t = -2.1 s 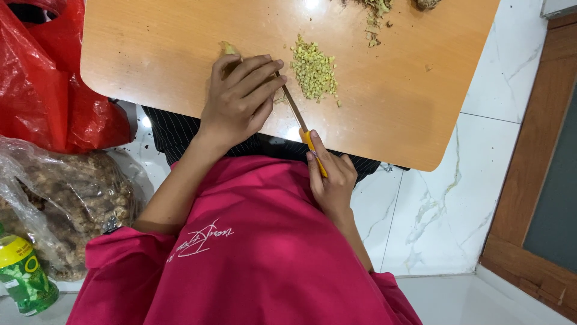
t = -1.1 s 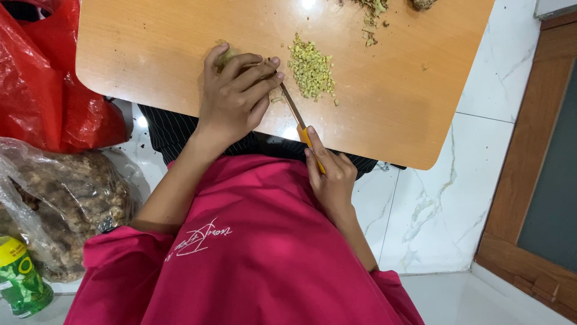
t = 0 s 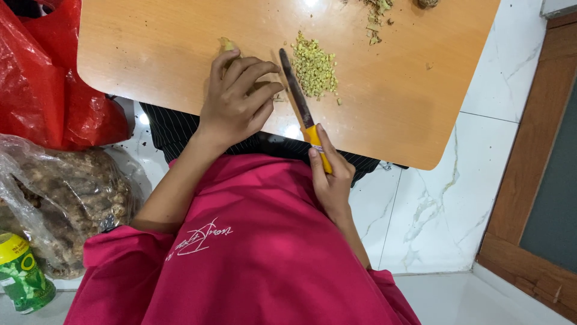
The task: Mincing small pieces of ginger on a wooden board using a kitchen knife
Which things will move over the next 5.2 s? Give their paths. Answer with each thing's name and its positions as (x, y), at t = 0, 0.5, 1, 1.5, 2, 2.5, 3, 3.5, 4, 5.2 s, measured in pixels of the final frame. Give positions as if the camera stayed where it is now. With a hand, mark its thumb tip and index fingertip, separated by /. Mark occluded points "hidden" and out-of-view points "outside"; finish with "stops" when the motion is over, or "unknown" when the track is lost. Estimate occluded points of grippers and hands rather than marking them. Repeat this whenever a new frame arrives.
yellow-handled kitchen knife: (304, 110) (301, 111) (299, 112) (301, 110) (312, 115) (320, 116) (321, 118) (307, 125) (320, 120) (304, 125)
left hand: (272, 93)/(278, 87) (275, 99)/(273, 98) (271, 92)/(290, 70) (273, 95)/(285, 84) (275, 93)/(279, 88) (270, 90)/(280, 86) (280, 105)/(274, 104) (271, 104)/(267, 106) (280, 106)/(277, 106) (275, 96)/(272, 99)
right hand: (312, 151)/(321, 127) (311, 150)/(317, 127) (310, 146)/(312, 126) (309, 149)/(317, 124) (319, 154)/(328, 132) (327, 154)/(338, 131) (330, 156)/(338, 133) (321, 158)/(322, 135) (333, 155)/(336, 133) (316, 161)/(322, 139)

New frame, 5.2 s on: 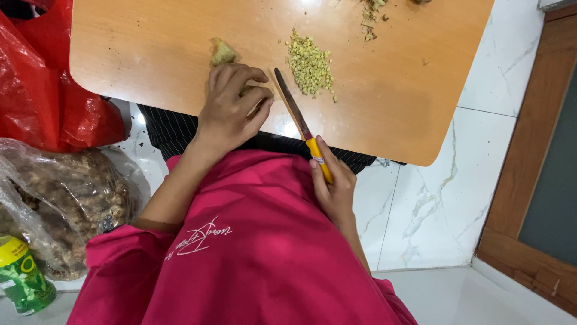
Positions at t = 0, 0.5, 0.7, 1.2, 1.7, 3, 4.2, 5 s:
yellow-handled kitchen knife: (301, 124) (295, 124) (295, 125) (292, 126) (286, 117) (288, 113) stops
right hand: (314, 160)/(319, 138) (308, 160)/(310, 137) (308, 160)/(310, 137) (304, 160)/(307, 140) (297, 156)/(300, 130) (299, 150)/(302, 126) (300, 151)/(302, 136) (302, 154)/(307, 134)

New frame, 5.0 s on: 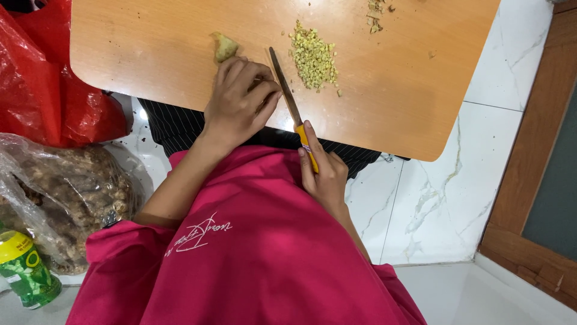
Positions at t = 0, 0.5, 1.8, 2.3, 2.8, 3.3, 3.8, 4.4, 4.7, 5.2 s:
yellow-handled kitchen knife: (293, 109) (287, 101) (292, 112) (290, 110) (311, 109) (313, 109) (321, 109) (323, 114) (333, 99) (338, 105)
small peeled ginger wedge: hidden hidden hidden hidden hidden hidden (247, 79) (247, 65) stops
left hand: (278, 91)/(274, 89) (278, 91)/(274, 89) (266, 86)/(279, 75) (275, 89)/(276, 67) (266, 86)/(276, 78) (251, 89)/(276, 70) (234, 87)/(237, 78) (291, 140)/(292, 132) (302, 142)/(302, 80) (296, 68)/(318, 42)
right hand: (304, 149)/(309, 128) (299, 140)/(303, 117) (302, 148)/(305, 129) (301, 147)/(306, 123) (316, 150)/(326, 128) (318, 148)/(327, 128) (326, 148)/(330, 124) (344, 156)/(327, 128) (346, 149)/(339, 120) (338, 148)/(345, 125)

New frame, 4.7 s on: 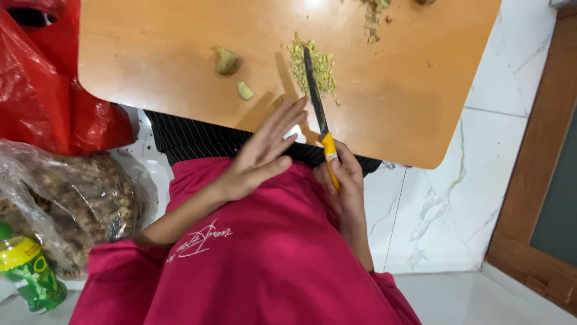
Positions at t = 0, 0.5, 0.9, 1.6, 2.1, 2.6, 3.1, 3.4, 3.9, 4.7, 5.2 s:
yellow-handled kitchen knife: (321, 117) (327, 122) (346, 118) (381, 117) (393, 120) (388, 121) (365, 116) (330, 115) (287, 128) (314, 119) (327, 117)
small peeled ginger wedge: (245, 90) (245, 90) (245, 90) (245, 90) (245, 90) (245, 90) (234, 96) (239, 98) (260, 103) stops
left hand: (290, 158)/(289, 102) (283, 92)/(303, 68) (275, 77)/(298, 53) (293, 90)/(317, 76) (288, 81)/(312, 68) (293, 88)/(308, 72) (236, 106)/(234, 92) (242, 105)/(236, 94) (260, 108)/(258, 99) (233, 157)/(233, 155) (242, 165)/(246, 165)
right hand: (336, 163)/(328, 136) (329, 162)/(335, 141) (344, 158)/(350, 139) (364, 154)/(370, 137) (370, 155)/(374, 139) (366, 155)/(369, 138) (351, 150)/(352, 141) (324, 156)/(328, 147) (301, 162)/(302, 152) (321, 155)/(324, 144) (331, 152)/(334, 141)

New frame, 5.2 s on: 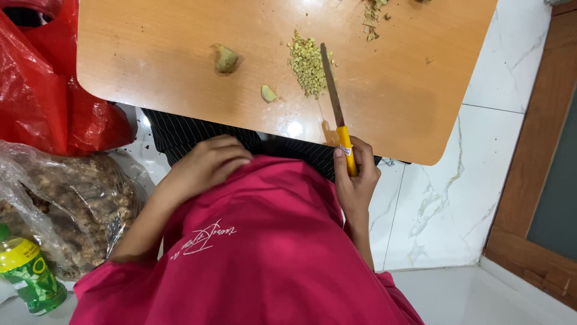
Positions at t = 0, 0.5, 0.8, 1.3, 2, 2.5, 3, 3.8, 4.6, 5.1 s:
yellow-handled kitchen knife: (338, 111) (344, 113) (323, 120) (309, 143) (301, 134) (313, 141) (299, 126) (292, 124) (285, 120) (276, 101)
small peeled ginger wedge: (268, 93) (268, 93) (268, 93) (258, 87) stops
left hand: (246, 159)/(250, 159) (306, 71)/(317, 59) (268, 94)/(271, 87) (261, 91)/(262, 77) (261, 91)/(260, 90) (262, 89)/(260, 90) (262, 92)/(266, 92) (268, 91)/(268, 94) stops
right hand: (341, 148)/(344, 137) (344, 151)/(351, 144) (331, 155)/(335, 145) (321, 171)/(324, 159) (315, 167)/(315, 154) (328, 168)/(328, 156) (313, 161)/(313, 147) (304, 162)/(304, 140) (298, 155)/(293, 135) (293, 140)/(286, 118)

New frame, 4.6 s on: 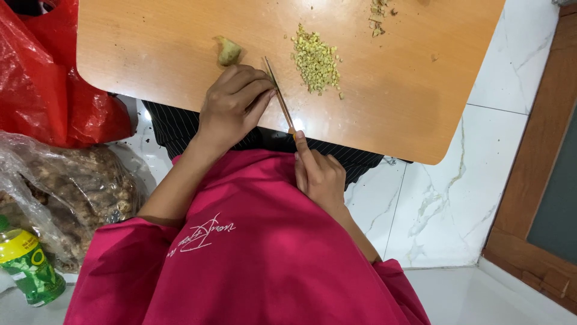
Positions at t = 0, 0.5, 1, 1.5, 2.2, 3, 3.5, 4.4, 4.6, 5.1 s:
yellow-handled kitchen knife: (288, 116) (279, 96) (300, 129) (310, 144) (321, 135) (308, 123) (306, 124) stops
small peeled ginger wedge: (270, 81) (267, 79) (265, 71) (259, 61) stops
left hand: (269, 86)/(271, 90) (272, 87)/(270, 90) (267, 83)/(267, 76) (276, 114)/(290, 96) (270, 95)/(271, 97) (275, 88)/(275, 87) (275, 88)/(275, 91) (274, 96)/(288, 69) (273, 106)/(295, 73) (272, 106)/(293, 76)
right hand: (300, 151)/(295, 131) (295, 136)/(289, 113) (312, 165)/(313, 143) (331, 166)/(329, 149) (340, 163)/(339, 144) (317, 160)/(320, 136) stops

